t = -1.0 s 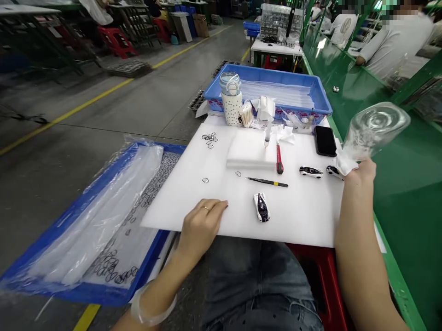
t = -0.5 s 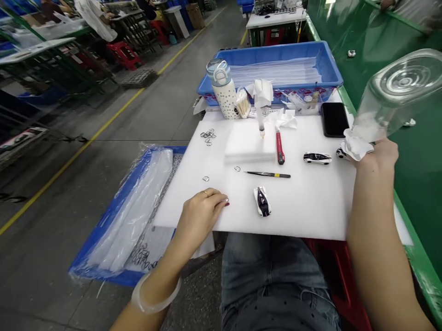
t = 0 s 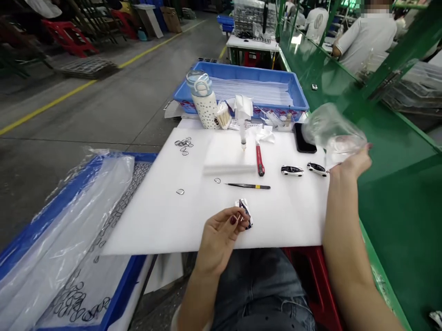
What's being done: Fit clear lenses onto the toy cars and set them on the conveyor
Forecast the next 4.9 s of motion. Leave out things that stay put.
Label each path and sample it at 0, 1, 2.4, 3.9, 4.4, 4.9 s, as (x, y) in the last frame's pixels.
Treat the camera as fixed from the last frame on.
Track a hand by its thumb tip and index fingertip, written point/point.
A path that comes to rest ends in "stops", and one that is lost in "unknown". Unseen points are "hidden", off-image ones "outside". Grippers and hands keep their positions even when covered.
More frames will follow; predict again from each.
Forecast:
clear plastic bottle: (330, 121) (292, 121) stops
white wiping cloth: (305, 171) (228, 227) (253, 210) (283, 189) stops
clear syringe: (242, 131) (242, 131) (242, 131) (242, 131) (242, 131) (254, 124)
black and white toy car: (244, 212) (244, 212) (239, 212) (347, 245) stops
black and white toy car: (345, 154) (345, 154) (345, 154) (371, 170) (234, 215) (248, 223)
small clear lens: (242, 216) (228, 225) (240, 212) hidden hidden hidden
left hand: (241, 215)/(242, 211) (230, 223)/(232, 217) (238, 218)/(240, 204) (216, 207)/(219, 205) (235, 228)/(236, 203) (250, 240)/(250, 216)

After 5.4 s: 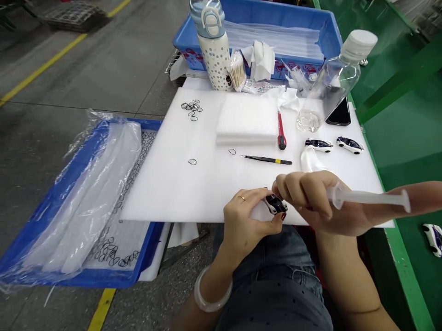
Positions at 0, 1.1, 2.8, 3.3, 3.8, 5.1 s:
white wiping cloth: (311, 161) (311, 161) hidden hidden (316, 210) (269, 203)
clear syringe: (349, 197) (334, 188) (267, 103) stops
black and white toy car: (276, 204) (275, 202) (265, 188) stops
small clear lens: hidden hidden hidden hidden (169, 213) (250, 208)
left hand: (276, 210)/(274, 198) (277, 207)/(273, 193) (94, 253)/(98, 253) (116, 248)/(110, 254) (161, 215)/(166, 212) (258, 209)/(253, 200)
right hand: (392, 173)/(315, 208) (396, 167)/(324, 206) unknown

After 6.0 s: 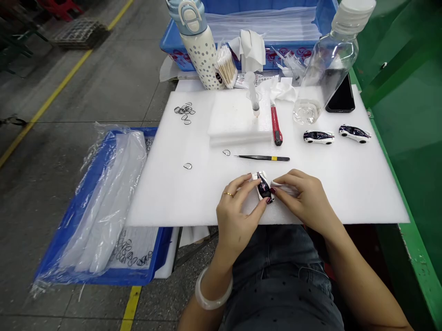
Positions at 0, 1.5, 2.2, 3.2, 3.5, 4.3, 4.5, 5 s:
white wiping cloth: (280, 187) (283, 187) (312, 165) (322, 169) stops
clear syringe: (253, 97) (253, 97) (253, 97) (253, 97) (253, 97) (253, 97) (253, 104) (291, 172)
black and white toy car: (263, 187) (265, 189) (269, 188) outside stops
black and white toy car: (409, 38) (409, 38) (409, 38) (402, 93) (407, 97) (255, 199) (264, 205) (272, 201)
left hand: (264, 196)/(260, 180) (263, 203)/(270, 175) (269, 206)/(263, 174) unknown
right hand: (274, 187)/(271, 186) (289, 193)/(280, 188) (307, 160)/(305, 155) (396, 102)/(410, 95) (403, 103)/(405, 105) (264, 129)/(274, 114) (247, 111)/(255, 112) (292, 178)/(273, 171)

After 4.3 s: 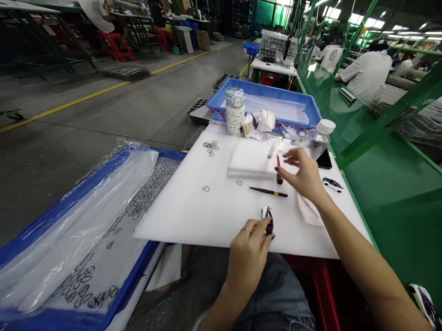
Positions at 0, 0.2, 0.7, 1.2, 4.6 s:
clear syringe: (271, 151) (266, 156) (293, 203) (313, 205) (272, 156)
black and white toy car: (268, 220) (271, 227) (278, 225) (277, 222) (271, 218)
left hand: (263, 232)/(269, 218) (276, 240)/(276, 215) (285, 231)/(276, 215) (285, 225)/(276, 215) (231, 216)/(237, 221)
right hand: (273, 173)/(280, 164) (262, 159)/(266, 160) (295, 206)/(279, 202) (348, 189)/(313, 219) unknown

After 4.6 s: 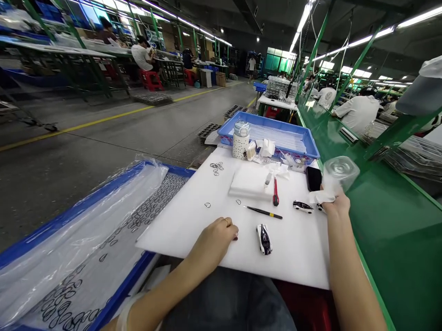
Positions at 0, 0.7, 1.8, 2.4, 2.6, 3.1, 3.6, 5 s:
white wiping cloth: hidden hidden (279, 234) (307, 241) (308, 243) (280, 237) (279, 238) (295, 231)
black and white toy car: (264, 239) (264, 239) (264, 239) (264, 239) (264, 239) (265, 238) (264, 238) (390, 269)
small clear lens: hidden (256, 234) (260, 241) (257, 240) (263, 242) (262, 238) (262, 239) hidden
left hand: (227, 234)/(232, 240) (257, 234)/(259, 232) (262, 241)/(257, 236) (258, 242)/(256, 238) (260, 244)/(264, 240) (262, 243)/(262, 231) (261, 243)/(263, 233) (260, 239)/(258, 230)

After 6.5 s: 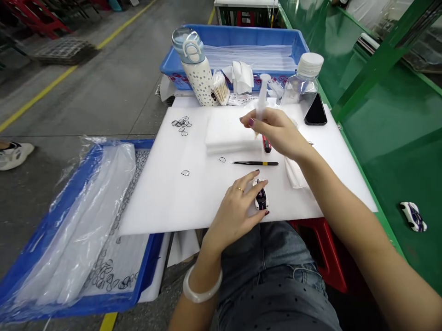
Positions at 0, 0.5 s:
clear syringe: (261, 103) (316, 168)
black and white toy car: (260, 196) (271, 195)
left hand: (266, 208)/(269, 184) (280, 200)/(271, 189)
right hand: (247, 118)/(248, 128) (319, 147)/(302, 186)

